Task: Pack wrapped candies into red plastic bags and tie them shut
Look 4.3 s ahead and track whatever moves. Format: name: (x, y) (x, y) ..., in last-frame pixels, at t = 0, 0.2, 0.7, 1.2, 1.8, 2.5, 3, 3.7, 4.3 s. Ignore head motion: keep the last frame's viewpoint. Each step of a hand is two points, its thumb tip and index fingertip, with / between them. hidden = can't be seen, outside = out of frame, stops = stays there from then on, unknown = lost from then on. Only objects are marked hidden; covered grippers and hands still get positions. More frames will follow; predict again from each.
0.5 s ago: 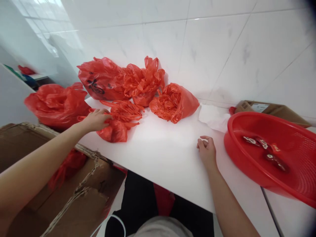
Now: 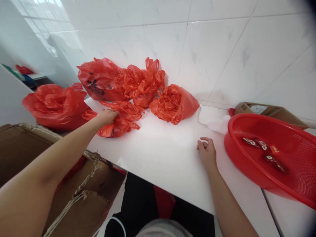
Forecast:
red plastic bag with orange packet inside: (113, 128) (118, 122) (121, 123) (115, 122) stops
red plastic bag for dark candies: hidden hidden hidden hidden (170, 107) (164, 83) (168, 122) (185, 146) (175, 153)
left hand: (120, 117)/(119, 113) (122, 114)/(121, 111) (125, 121)/(131, 112) (162, 136)/(165, 130) (177, 108)/(178, 100) (158, 85)/(160, 88) (164, 126)/(166, 128) (155, 136)/(158, 132) (148, 138)/(151, 142)
right hand: (198, 141)/(200, 140) (198, 141)/(200, 140) (199, 141)/(198, 139) (197, 143)/(195, 142) (196, 143)/(193, 142) (170, 123)/(171, 113) (186, 121)/(181, 118) (203, 151)/(197, 151) (215, 155)/(216, 168)

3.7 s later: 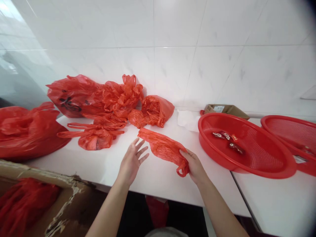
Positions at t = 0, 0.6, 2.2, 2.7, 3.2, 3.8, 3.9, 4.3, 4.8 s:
red plastic bag for dark candies: (165, 149) (158, 157) (169, 175) (184, 187) (186, 171) (195, 180) (194, 179) (195, 172) (195, 173)
dark red candy with gold lettering: (236, 148) (236, 148) (236, 148) (234, 147) (232, 146) (191, 163) (190, 164) (189, 172) (189, 172)
left hand: (137, 144)/(140, 140) (132, 148)/(135, 151) (137, 157)/(136, 151) (151, 159)/(153, 150) (156, 155)/(155, 144) (164, 158)/(164, 146) (165, 159)/(164, 147) (167, 163)/(168, 150) (167, 165)/(169, 155)
right hand: (180, 150)/(176, 151) (190, 151)/(193, 162) (189, 180)/(172, 173) unknown

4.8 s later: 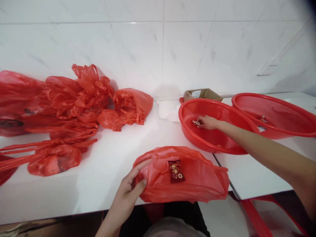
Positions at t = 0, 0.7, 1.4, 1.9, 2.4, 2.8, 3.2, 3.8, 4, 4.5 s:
red plastic bag for dark candies: (181, 175) (177, 177) (177, 179) (176, 179) (176, 177) (170, 176) (178, 177) (168, 167) (152, 158) (142, 168)
pair of red and white wrapped candies: (197, 122) (168, 167) (157, 178) (157, 178) (157, 178) (157, 178) (157, 178) hidden hidden hidden
small orange-red wrapped candy: (211, 123) (211, 123) (206, 123) (205, 123) (177, 153) (161, 179) hidden hidden hidden hidden
left hand: (148, 176)/(150, 161) (147, 175)/(141, 153) (146, 191)/(144, 163) (144, 190)/(144, 165) (140, 181)/(130, 159) (132, 189)/(134, 182) (136, 173)/(141, 176) (115, 147)/(109, 144) (102, 132)/(102, 130) (89, 131)/(93, 127)
right hand: (197, 127)/(198, 125) (172, 176)/(172, 167) (192, 117)/(186, 113) (201, 128)/(203, 127) (180, 150)/(171, 145) (196, 186)/(185, 167) (205, 167)/(205, 165) (225, 131)/(224, 137) (228, 109)/(225, 116) (197, 103)/(198, 113)

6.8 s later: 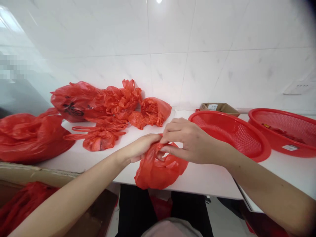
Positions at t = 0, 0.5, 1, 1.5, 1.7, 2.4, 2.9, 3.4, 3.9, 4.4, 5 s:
red plastic bag for dark candies: (160, 168) (162, 164) (164, 153) (161, 162) (162, 157) (153, 154) (157, 152) (158, 153) (156, 152) (162, 150) (160, 152)
left hand: (164, 137)/(166, 146) (178, 140)/(180, 137) (170, 143)/(172, 146) (160, 138)/(166, 133) (163, 138)/(169, 136) (143, 135)/(144, 143) (143, 140)/(145, 144) (146, 144)/(145, 146) (131, 147)/(132, 152) (153, 146)/(155, 141) (150, 152)/(154, 148)
right hand: (162, 148)/(163, 150) (157, 127)/(155, 128) (172, 141)/(161, 132) (167, 136)/(160, 137) (176, 134)/(171, 137) (166, 136)/(164, 137) (171, 140)/(168, 139) (171, 141)/(171, 141) (177, 142)/(174, 138) (178, 140)/(175, 138) (178, 136)/(177, 137)

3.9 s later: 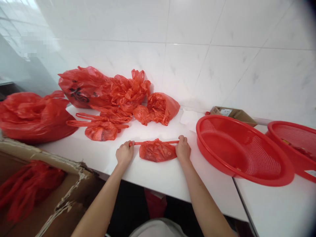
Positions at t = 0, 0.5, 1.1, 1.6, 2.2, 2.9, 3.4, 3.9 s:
red plastic bag for dark candies: (157, 151) (164, 150) (162, 151) (154, 150) (171, 149) outside (30, 189) (25, 184)
left hand: (132, 142)/(132, 147) (155, 145)/(158, 140) (152, 151)/(156, 147) (132, 149)/(134, 153) (163, 150)/(165, 142) outside (48, 187)/(46, 189) (34, 170)/(32, 171)

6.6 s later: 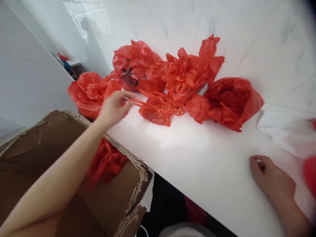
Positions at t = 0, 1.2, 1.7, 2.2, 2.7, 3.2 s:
red plastic bag with orange packet inside: (155, 112) hidden hidden (117, 171) stops
small tied red plastic bag: (165, 103) (165, 103) (165, 103) (165, 103) (158, 111) (157, 121)

